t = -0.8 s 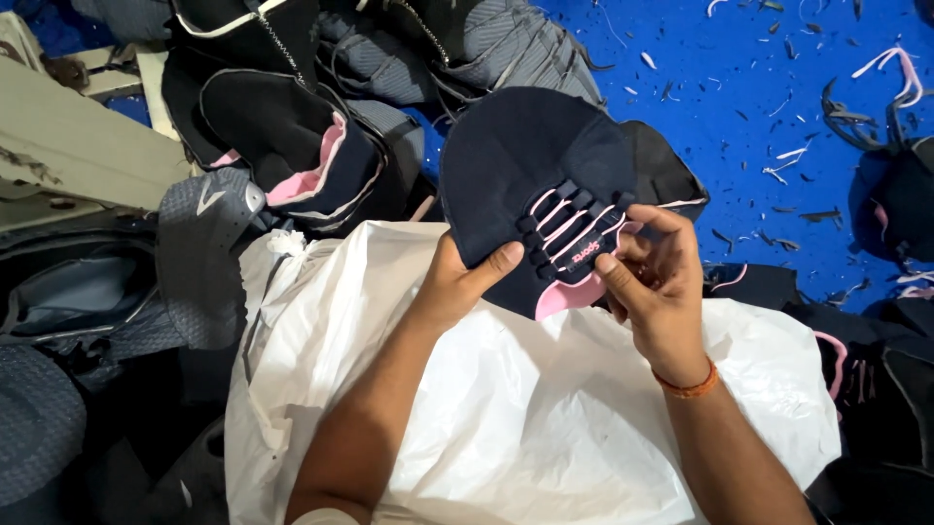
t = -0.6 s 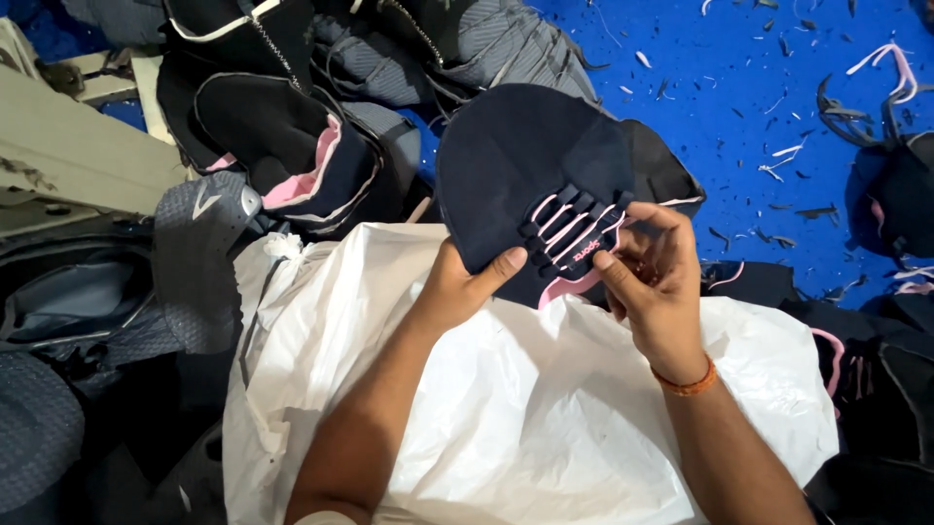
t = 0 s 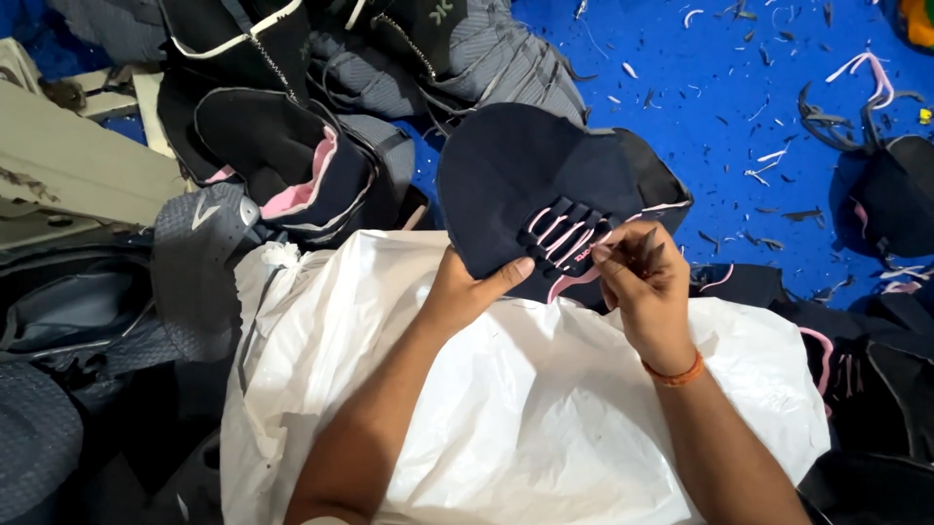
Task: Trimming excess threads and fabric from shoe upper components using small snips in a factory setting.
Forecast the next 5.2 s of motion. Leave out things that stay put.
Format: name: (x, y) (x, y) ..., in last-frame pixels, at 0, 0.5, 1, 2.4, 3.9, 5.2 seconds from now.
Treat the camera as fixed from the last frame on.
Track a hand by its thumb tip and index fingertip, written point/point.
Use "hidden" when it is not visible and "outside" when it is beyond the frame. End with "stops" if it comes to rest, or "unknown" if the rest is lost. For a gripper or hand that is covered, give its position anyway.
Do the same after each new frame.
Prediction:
navy shoe upper with pink laces: (536, 201) (535, 198) (553, 196) (535, 218) (559, 214) (555, 217)
small metal thread snips: (651, 258) (646, 255) (652, 245) (629, 238) (682, 233) (675, 226)
left hand: (526, 264)/(521, 239) (521, 259)/(519, 245) (524, 242)/(502, 218) (554, 258)/(547, 255) (563, 272)/(559, 258) (527, 237)/(511, 232)
right hand: (600, 251)/(616, 237) (598, 253)/(603, 251) (601, 241)/(607, 237) (588, 240)/(592, 233) (626, 229)/(638, 212) (619, 226)/(632, 214)

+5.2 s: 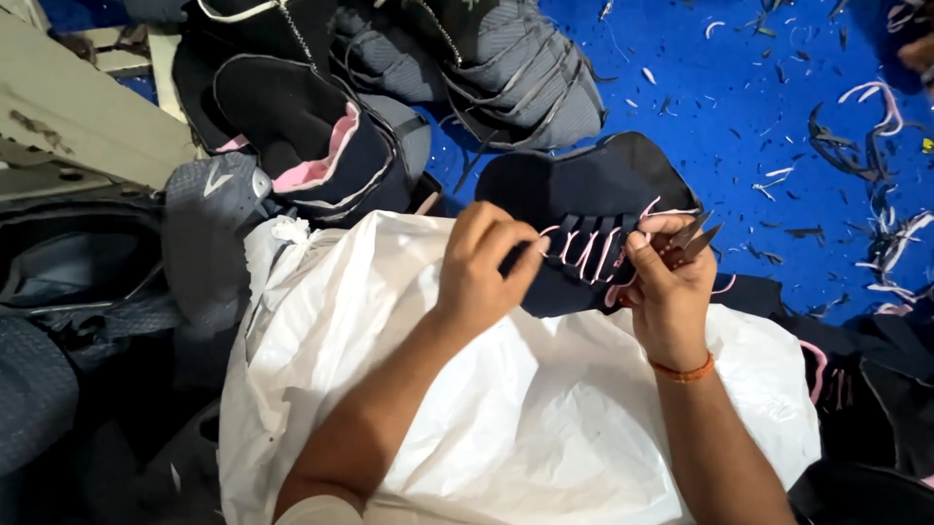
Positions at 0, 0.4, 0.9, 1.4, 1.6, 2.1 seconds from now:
navy shoe upper with pink laces: (572, 226) (564, 219) (569, 216) (562, 217) (561, 219) (549, 245)
small metal thread snips: (687, 242) (667, 244) (666, 247) (660, 243) stops
left hand: (544, 244)/(530, 237) (530, 233)/(519, 238) (547, 241)/(540, 244) (562, 249)/(553, 251) (567, 256)/(552, 246) (535, 236)/(502, 174)
right hand: (632, 239)/(645, 228) (613, 243)/(626, 237) (613, 243)/(622, 236) (608, 242)/(617, 234) (614, 241)/(623, 231) (610, 251)/(625, 222)

